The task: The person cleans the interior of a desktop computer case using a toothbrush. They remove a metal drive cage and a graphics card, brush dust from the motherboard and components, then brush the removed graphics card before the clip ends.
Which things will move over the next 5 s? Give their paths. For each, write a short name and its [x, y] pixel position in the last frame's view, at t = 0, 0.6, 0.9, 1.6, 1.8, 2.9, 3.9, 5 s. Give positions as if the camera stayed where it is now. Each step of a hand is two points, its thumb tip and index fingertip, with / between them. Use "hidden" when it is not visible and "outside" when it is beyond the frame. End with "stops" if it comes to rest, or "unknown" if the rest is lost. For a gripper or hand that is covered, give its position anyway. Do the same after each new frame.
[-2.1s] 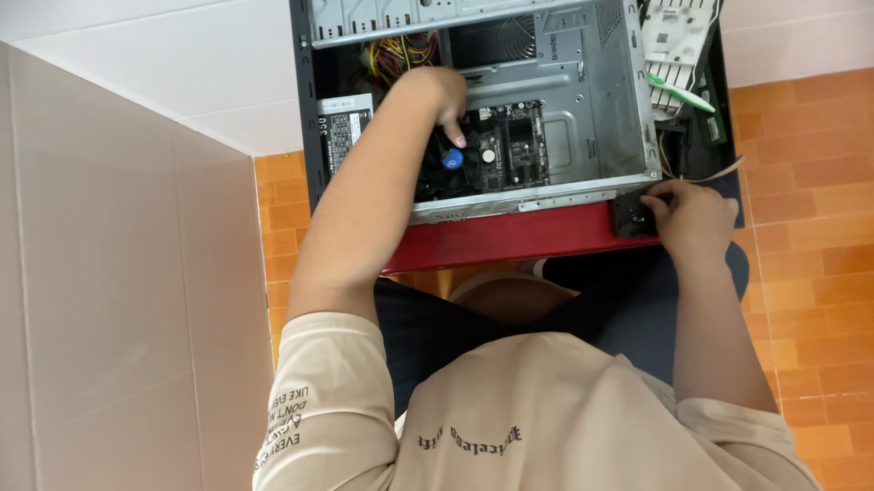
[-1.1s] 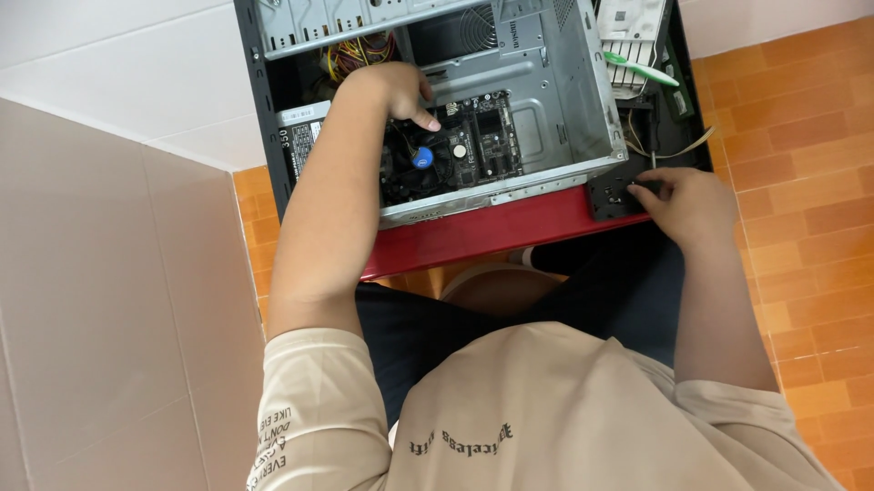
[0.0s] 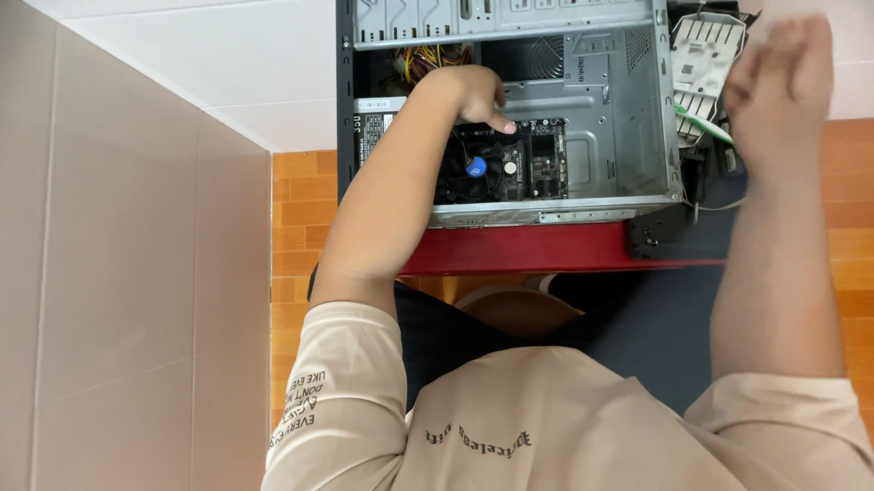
left hand: [514, 133]/[500, 106] [528, 17]/outside [527, 10]/[532, 1] outside [536, 5]/outside [333, 14]/[336, 3] outside [334, 2]/outside
right hand: [794, 22]/[768, 49] [541, 1]/[532, 30] outside/[526, 24] outside/[529, 14] outside/[526, 3] outside/[510, 29] [516, 0]/[507, 38] [506, 12]/[500, 46]

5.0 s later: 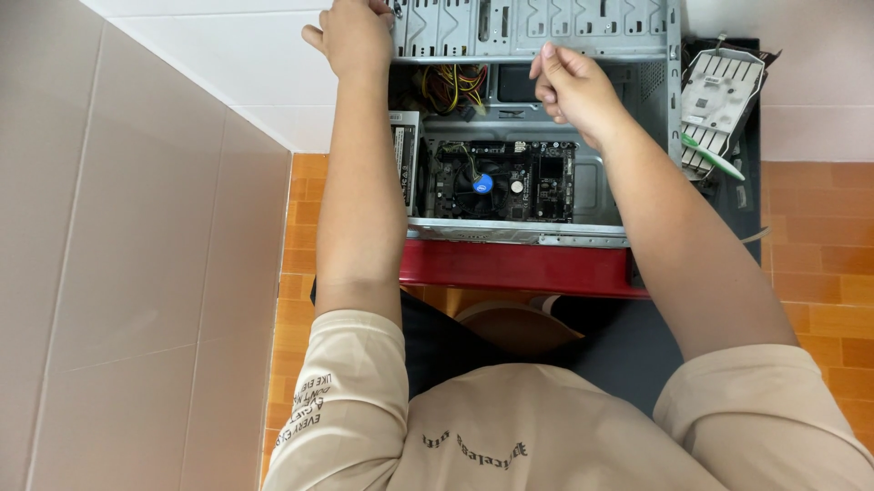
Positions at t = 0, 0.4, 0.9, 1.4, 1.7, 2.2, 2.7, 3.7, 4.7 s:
green and white toothbrush: [703, 151] [703, 151] [703, 151] [703, 151] [703, 151] [703, 151] [721, 154] [777, 105] [797, 95]
silver finned heatsink: [714, 104] [714, 104] [714, 104] [714, 104] [714, 104] [714, 104] [714, 104] [735, 107] [743, 95]
left hand: [378, 24]/[386, 21] [376, 28]/[387, 23] [367, 30]/[390, 24] [374, 14]/[388, 13] outside outside outside [503, 4]/outside [507, 11]/outside
right hand: [545, 47]/[535, 79] [542, 50]/[535, 80] [539, 54]/[532, 83] [532, 74]/[533, 86] [586, 71]/[574, 74] [749, 109]/[750, 104] [721, 160]/[738, 157] [714, 149]/[757, 146] [713, 142]/[751, 141]

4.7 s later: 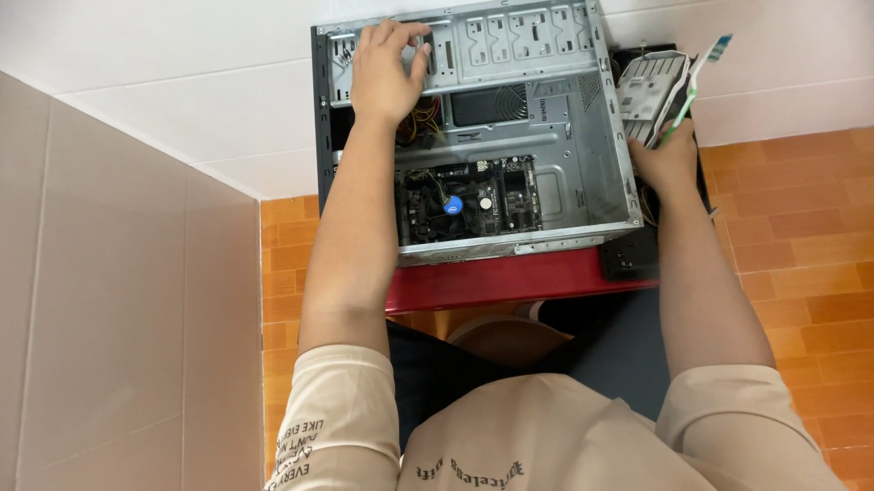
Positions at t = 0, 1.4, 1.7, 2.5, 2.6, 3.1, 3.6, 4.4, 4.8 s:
green and white toothbrush: [692, 90] [654, 82] [625, 92] [671, 98] [674, 98] [667, 97] stops
silver finned heatsink: [647, 95] [559, 78] [540, 94] [520, 132] [522, 143] [533, 156] [533, 166] stops
left hand: [422, 47]/[428, 32] [498, 57]/[500, 6] [506, 60]/[503, 20] [503, 98]/[499, 83] [511, 108]/[508, 93] [522, 125]/[512, 115] [523, 132]/[516, 124] [524, 133]/[501, 112] [515, 133]/[496, 116]
right hand: [632, 140]/[664, 134] [580, 133]/[604, 139] [575, 139]/[593, 146] [601, 134]/[618, 142] [599, 140]/[619, 141] [598, 147]/[614, 143] [595, 142]/[613, 142] stops

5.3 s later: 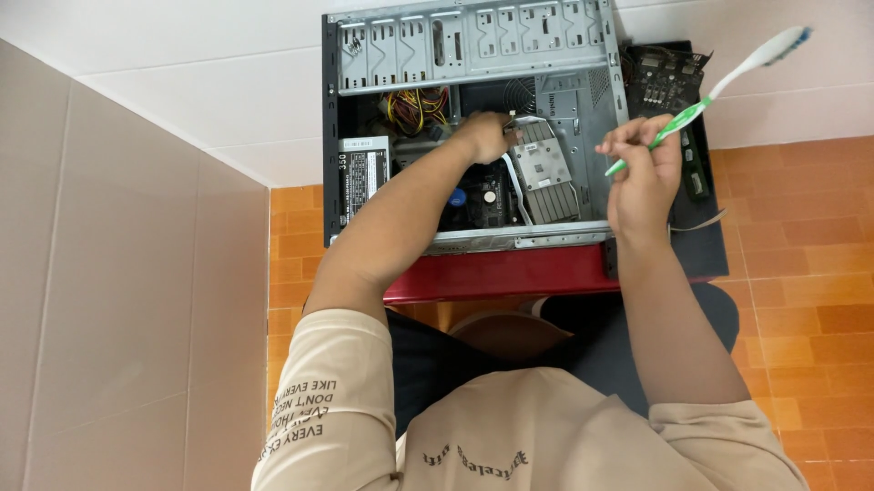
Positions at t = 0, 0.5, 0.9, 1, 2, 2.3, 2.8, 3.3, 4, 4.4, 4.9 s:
green and white toothbrush: [707, 101] [808, 91] [727, 116] [722, 117] [791, 120] [865, 111] outside outside outside [590, 2] [616, 16]
black graphics card circuit board: [664, 94] [664, 94] [667, 117] [668, 117] [695, 110] [754, 83] [572, 60] [473, 36] [467, 40] [478, 56] [513, 42]
left hand: [523, 132]/[513, 121] [519, 135]/[520, 135] [505, 128]/[511, 116] [502, 127]/[509, 113] [508, 119]/[515, 110] [507, 118]/[519, 105] [466, 14]/[486, 2] outside [445, 17]/[465, 7] [469, 35]/[462, 63] [444, 57]/[461, 69]
right hand: [617, 147]/[642, 145] [723, 134]/[744, 123] [683, 156]/[704, 158] [675, 159]/[698, 159] [717, 141]/[740, 149] [775, 124]/[793, 145] [658, 41]/[687, 67] [555, 20]/[577, 37] [544, 23]/[559, 34] [533, 41]/[544, 27] [573, 21]/[577, 10]

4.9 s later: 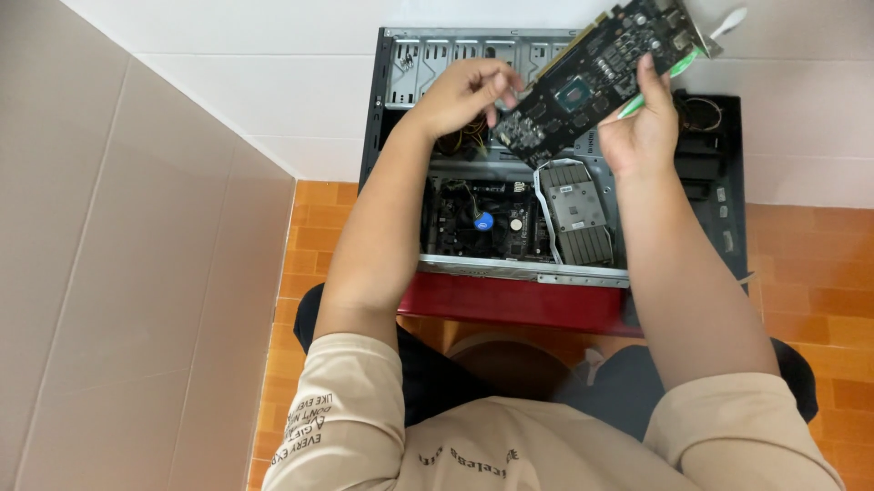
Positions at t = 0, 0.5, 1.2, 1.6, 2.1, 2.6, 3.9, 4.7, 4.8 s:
green and white toothbrush: [687, 60] [643, 104] [763, 67] [565, 79] [560, 24] [583, 54] [587, 59] [589, 60] [596, 53]
black graphics card circuit board: [595, 79] [607, 61] [583, 37] [588, 56] [571, 59] [561, 64] [563, 72] stops
left hand: [506, 78]/[519, 91] [508, 91]/[510, 99] [488, 31]/[498, 6] [502, 45]/[511, 48] [499, 46]/[504, 55] [495, 50]/[478, 30] [507, 76]/[481, 55] stops
right hand: [642, 59]/[646, 48] [661, 61]/[658, 44] [703, 73]/[703, 57] [566, 103]/[550, 91] [560, 49]/[536, 47] [573, 50]/[564, 57] [601, 31]/[586, 56] [608, 37]/[588, 55] [622, 31]/[601, 46]

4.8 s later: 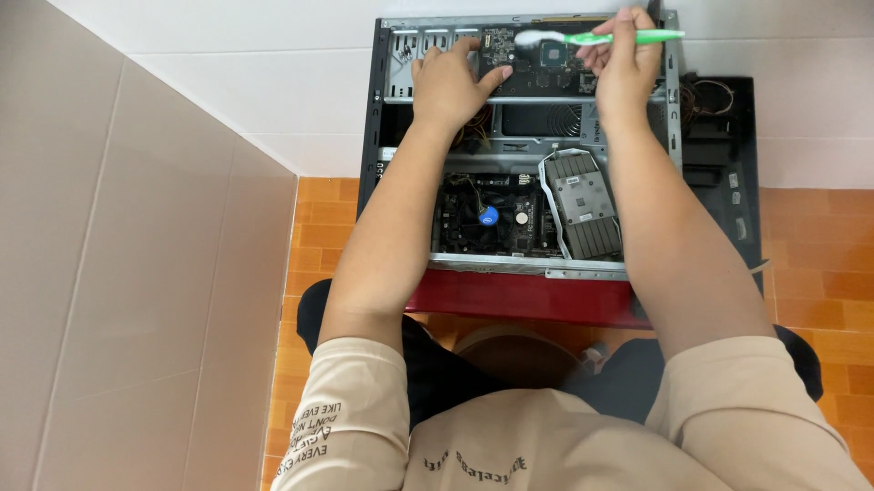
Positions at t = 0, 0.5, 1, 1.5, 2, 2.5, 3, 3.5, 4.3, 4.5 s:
green and white toothbrush: [595, 38] [599, 38] [598, 46] [599, 51] [595, 38] [580, 41] [575, 42] [567, 39] [554, 40] [546, 51]
left hand: [508, 70]/[477, 44] [508, 67]/[478, 44] [507, 67]/[478, 44] [507, 69]/[476, 46] [507, 68]/[476, 45] [517, 77]/[478, 42] [521, 84]/[478, 42] stops
right hand: [623, 14]/[601, 30] [624, 14]/[600, 33] [622, 15]/[601, 37] [624, 14]/[612, 40] [620, 8]/[611, 37] [594, 16]/[596, 42] [592, 15]/[587, 39] [583, 19]/[564, 41] [588, 23]/[554, 42] [580, 26]/[546, 56]

